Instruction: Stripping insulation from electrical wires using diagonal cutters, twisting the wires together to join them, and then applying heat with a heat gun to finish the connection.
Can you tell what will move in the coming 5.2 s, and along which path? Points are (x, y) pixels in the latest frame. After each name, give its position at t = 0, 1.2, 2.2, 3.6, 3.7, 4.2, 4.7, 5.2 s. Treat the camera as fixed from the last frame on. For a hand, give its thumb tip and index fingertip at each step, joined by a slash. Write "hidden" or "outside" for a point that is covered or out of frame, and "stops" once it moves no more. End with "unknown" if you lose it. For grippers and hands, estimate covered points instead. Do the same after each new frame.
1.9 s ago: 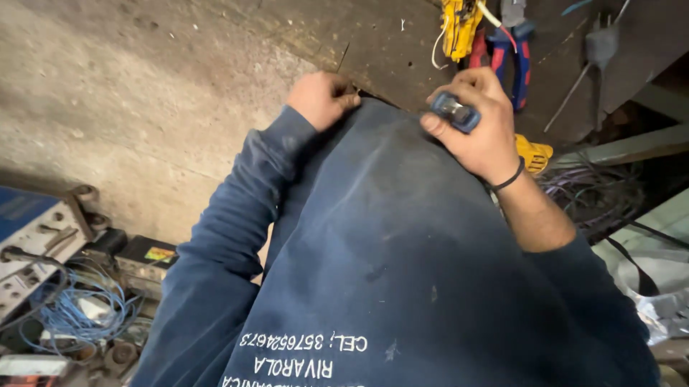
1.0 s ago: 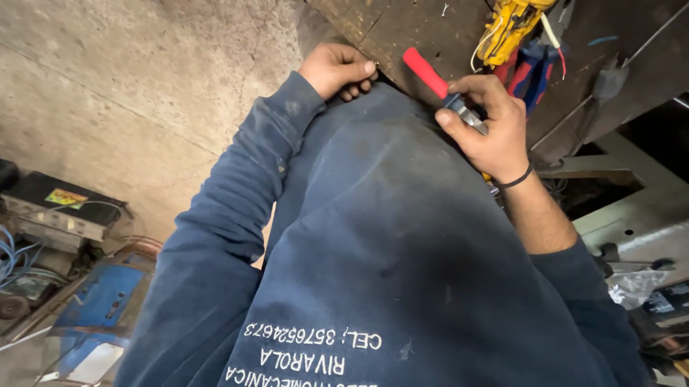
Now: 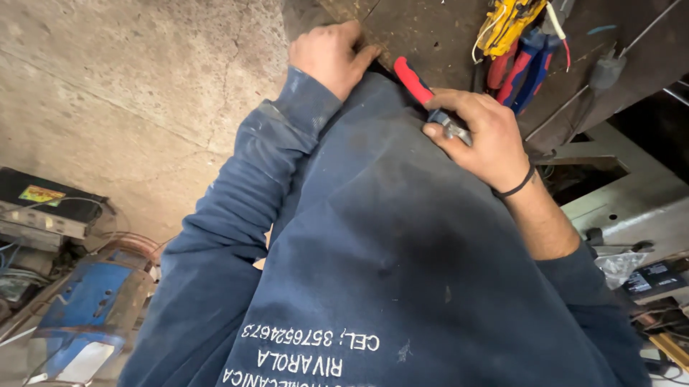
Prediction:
red and blue diagonal cutters: (428, 101) (436, 111) (411, 102) (391, 77) (387, 76) (383, 73) (384, 70) (409, 102)
left hand: (376, 49)/(352, 49) (369, 49)/(374, 35) (373, 55)/(382, 38) (372, 62)/(376, 42) (371, 63)/(378, 40) (374, 65)/(379, 43) (379, 61)/(384, 42) (377, 61)/(385, 39)
right hand: (426, 132)/(433, 106) (441, 140)/(439, 92) (405, 119)/(416, 97) (385, 90)/(396, 71) (383, 89)/(396, 75) (379, 83)/(401, 85) (394, 86)/(402, 85) (399, 110)/(421, 115)

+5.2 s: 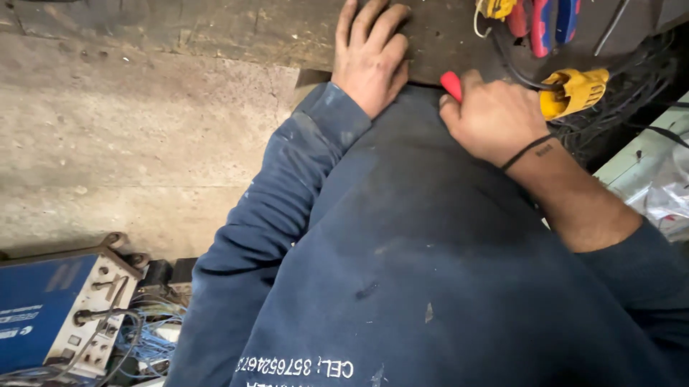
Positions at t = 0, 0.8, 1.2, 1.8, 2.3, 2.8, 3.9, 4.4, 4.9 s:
red and blue diagonal cutters: (453, 86) (477, 96) (542, 99) (561, 110) (570, 123) (595, 148) (552, 105) (533, 104) (518, 88)
small brass wire terminal: hidden hidden hidden (538, 146) (549, 162) (548, 171) (486, 114) hidden hidden
left hand: (404, 66)/(402, 45) (411, 67)/(417, 47) (403, 58)/(410, 35) (515, 149)/(510, 143) (534, 174)/(545, 150) (537, 175)/(544, 143) (481, 117)/(473, 112) (496, 134)/(492, 126) (488, 91)/(489, 88)
right hand: (445, 99)/(472, 90) (469, 109)/(484, 94) (545, 105)/(533, 83) (555, 142)/(568, 127) (549, 158)/(562, 139) (543, 172)/(562, 151) (612, 37)/(549, 40) (571, 40)/(500, 31) (535, 49)/(491, 8)

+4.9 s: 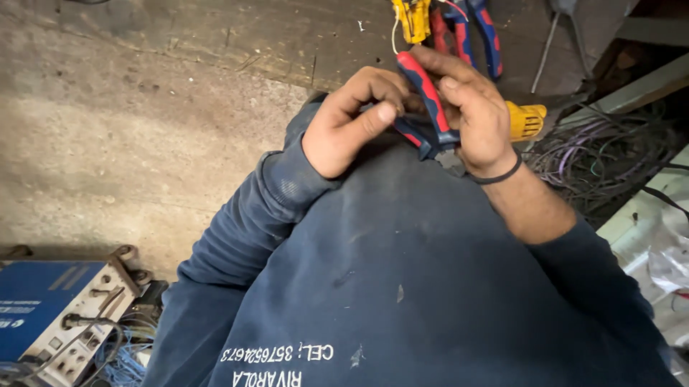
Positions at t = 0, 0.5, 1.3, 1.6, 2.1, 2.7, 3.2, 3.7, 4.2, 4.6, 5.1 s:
red and blue diagonal cutters: (433, 116) (468, 113) (461, 137) (461, 138) (465, 141) (467, 142) (466, 143) (460, 144) (455, 147) stops
left hand: (390, 112)/(397, 111) (403, 120)/(410, 123) (400, 180)/(393, 172) (402, 181)/(393, 173) (404, 181)/(395, 173) (405, 182)/(396, 176) (405, 184)/(397, 176) (404, 182)/(401, 173) (400, 178)/(400, 164) (398, 176)/(394, 168) (400, 179)/(395, 170)
right hand: (453, 87)/(422, 54) (411, 150)/(450, 61) (471, 113)/(467, 87) (479, 103)/(465, 88) (477, 102)/(467, 89) (480, 103)/(468, 87) (478, 107)/(472, 92) (475, 107)/(466, 92) (458, 135)/(459, 104) (466, 153)/(452, 118) (445, 140)/(457, 103)

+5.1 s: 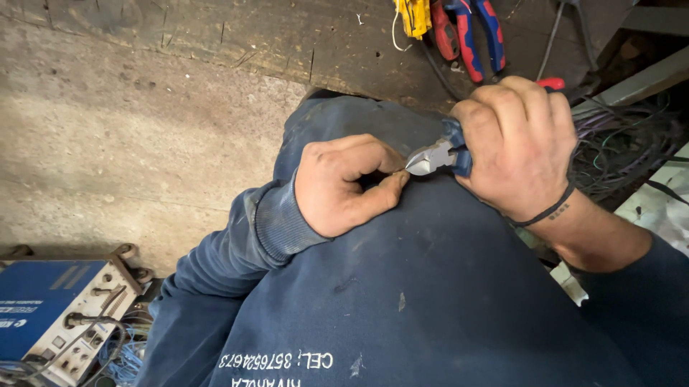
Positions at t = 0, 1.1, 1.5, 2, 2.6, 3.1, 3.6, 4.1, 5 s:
red and blue diagonal cutters: (454, 151) (454, 161) (471, 150) (484, 157) (416, 91) (379, 93) (367, 96) (371, 92) (360, 97)
small brass wire terminal: (405, 170) (412, 174) (413, 172) (411, 164) (345, 93) (346, 89) (348, 82) stops
left hand: (400, 182)/(395, 173) (406, 186)/(405, 175) (409, 185)/(412, 176) (408, 178)/(404, 171) (338, 97)/(347, 95) (343, 92)/(346, 98) (345, 86)/(349, 101) (345, 83)/(352, 98) (344, 82)/(352, 93)
right hand: (445, 141)/(458, 104) (464, 167)/(457, 134) (465, 165)/(454, 130) (444, 166)/(453, 138) (411, 106)/(418, 86) (372, 107)/(380, 86) (360, 113)/(365, 92) (364, 109)/(374, 89) (351, 108)/(356, 93)

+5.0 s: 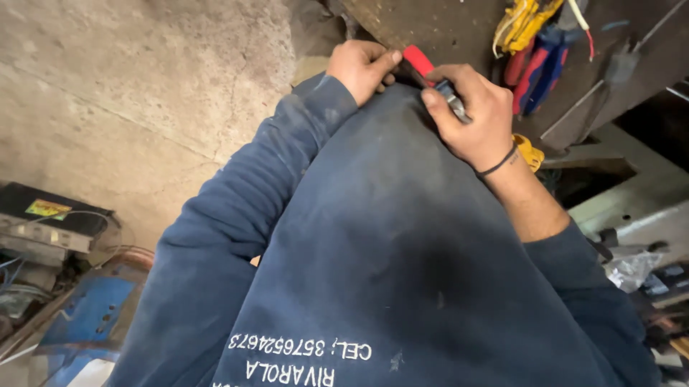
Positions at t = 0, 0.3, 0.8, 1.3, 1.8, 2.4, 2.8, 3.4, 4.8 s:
red and blue diagonal cutters: (439, 84) (431, 80) (435, 84) (442, 82) (436, 78) (478, 90) (527, 125) (498, 107) (482, 34)
small brass wire terminal: (402, 53) (401, 48) (402, 52) (406, 47) hidden hidden hidden hidden (508, 158)
left hand: (397, 49)/(393, 64) (400, 48)/(394, 66) (398, 50)/(392, 66) (398, 52)/(391, 69) (398, 50)/(394, 65) (399, 50)/(393, 67) (394, 62)/(405, 45) (406, 61)/(407, 52) (498, 169)/(498, 153)
right hand: (424, 91)/(435, 76) (417, 93)/(429, 76) (424, 97)/(435, 81) (425, 91)/(439, 77) (420, 89)/(432, 72) (463, 98)/(476, 81) (530, 139)/(521, 123) (472, 133)/(490, 93) (512, 155)/(532, 155)

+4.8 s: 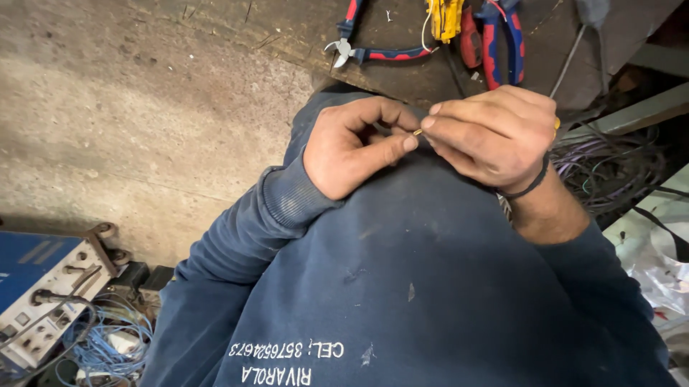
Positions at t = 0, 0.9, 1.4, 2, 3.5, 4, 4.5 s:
right hand: (426, 128)/(431, 122) (428, 133)/(432, 124) (442, 139)/(439, 126) (428, 139)/(427, 129) (422, 136)/(431, 129) (420, 134)/(424, 129) (422, 142)/(426, 134)

